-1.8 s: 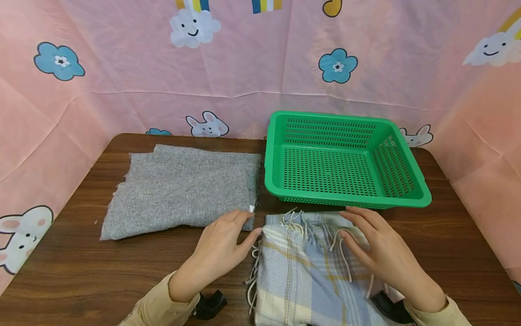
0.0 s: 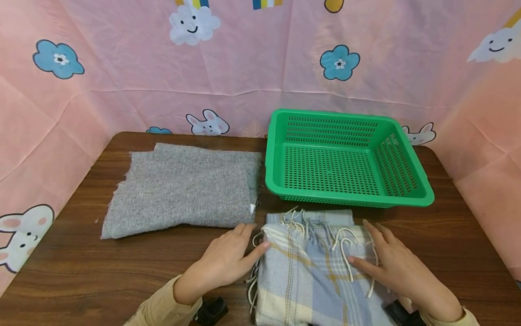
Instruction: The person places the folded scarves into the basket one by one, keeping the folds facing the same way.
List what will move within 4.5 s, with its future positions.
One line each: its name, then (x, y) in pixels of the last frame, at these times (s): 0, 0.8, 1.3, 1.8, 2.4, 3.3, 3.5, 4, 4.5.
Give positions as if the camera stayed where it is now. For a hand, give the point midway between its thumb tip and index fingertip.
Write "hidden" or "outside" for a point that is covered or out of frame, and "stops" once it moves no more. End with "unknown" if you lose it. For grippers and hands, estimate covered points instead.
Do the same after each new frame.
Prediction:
left hand: (254, 233) (258, 236) (261, 239) (262, 245) (258, 242) (271, 240) (274, 246) (276, 253) (278, 261)
right hand: (347, 239) (358, 240) (360, 242) (361, 243) (360, 241) (346, 243) (344, 245) stops

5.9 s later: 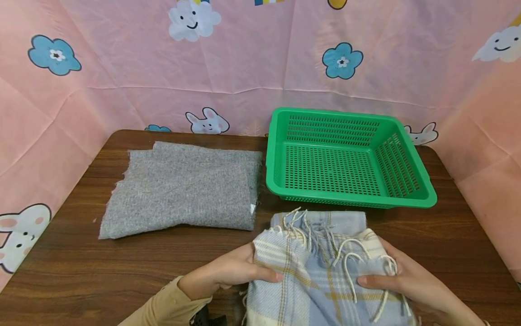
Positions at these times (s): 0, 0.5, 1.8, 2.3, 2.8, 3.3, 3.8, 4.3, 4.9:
blue and cream plaid fringed scarf: (325, 281) (327, 282) (331, 278) (332, 274) (333, 267) (334, 258) (335, 252) (337, 246) (339, 237)
left hand: (277, 262) (279, 263) (280, 260) (281, 256) (281, 247) (280, 232) (281, 224) (282, 215) (283, 202)
right hand: (353, 248) (357, 253) (362, 251) (363, 246) (364, 241) (367, 227) (368, 219) (369, 216) (374, 207)

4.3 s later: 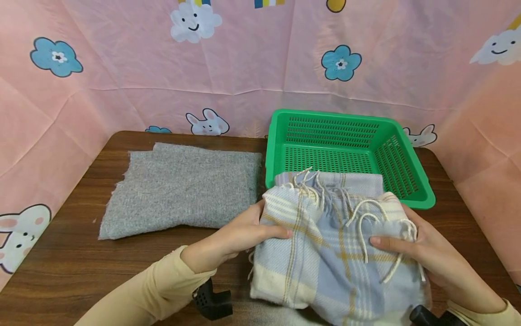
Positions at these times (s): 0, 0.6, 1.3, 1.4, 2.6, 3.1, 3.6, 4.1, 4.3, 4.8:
blue and cream plaid fringed scarf: (336, 246) (338, 238) (338, 226) (337, 226) (336, 202) (336, 195) (336, 194) (337, 194) (337, 191) (339, 182)
left hand: (282, 216) (283, 202) (278, 191) (278, 190) (276, 168) (273, 159) (273, 154) stops
right hand: (368, 217) (372, 208) (375, 198) (375, 198) (373, 178) (371, 182) (371, 186) (374, 186) (374, 181) (375, 170)

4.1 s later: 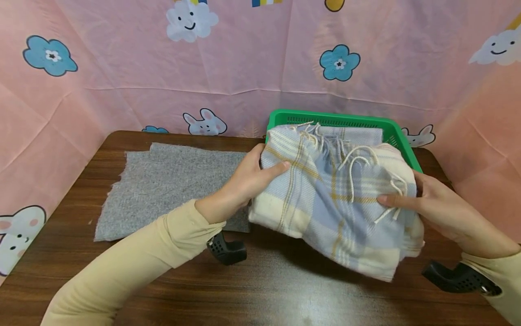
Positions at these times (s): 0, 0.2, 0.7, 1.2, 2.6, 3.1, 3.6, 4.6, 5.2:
blue and cream plaid fringed scarf: (335, 195) (335, 192) (337, 183) (340, 176) (339, 158) (340, 153) (344, 154) (342, 159) (341, 162)
left hand: (274, 155) (274, 153) (272, 151) (266, 152) (268, 135) (270, 134) (275, 136) (276, 143) (278, 145)
right hand: (372, 187) (372, 182) (373, 171) (378, 157) (370, 135) (370, 128) (366, 125) (360, 130) (362, 137)

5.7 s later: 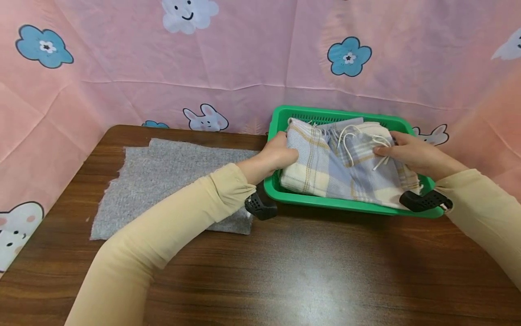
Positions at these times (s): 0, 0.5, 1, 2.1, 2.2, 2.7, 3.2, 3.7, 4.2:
blue and cream plaid fringed scarf: (346, 164) (345, 167) (345, 170) (341, 172) stops
left hand: (281, 145) (283, 151) (283, 155) (286, 155) (288, 161) (285, 165) (285, 163) (283, 158) (283, 157)
right hand: (368, 139) (364, 142) (365, 144) (368, 153) (368, 153) (369, 155) (369, 158) (372, 161) (376, 162)

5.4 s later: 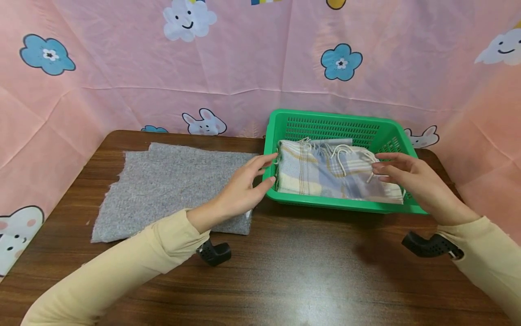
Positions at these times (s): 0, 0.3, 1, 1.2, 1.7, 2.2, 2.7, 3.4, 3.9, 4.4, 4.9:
left hand: (269, 166) (263, 168) (252, 172) (245, 175) (237, 181) (226, 185) (216, 188) (196, 185) (188, 185) (179, 183) (171, 182)
right hand: (368, 163) (364, 163) (353, 165) (349, 166) (339, 169) (323, 176) (312, 181) (294, 185) (284, 190) (268, 193) (247, 204)

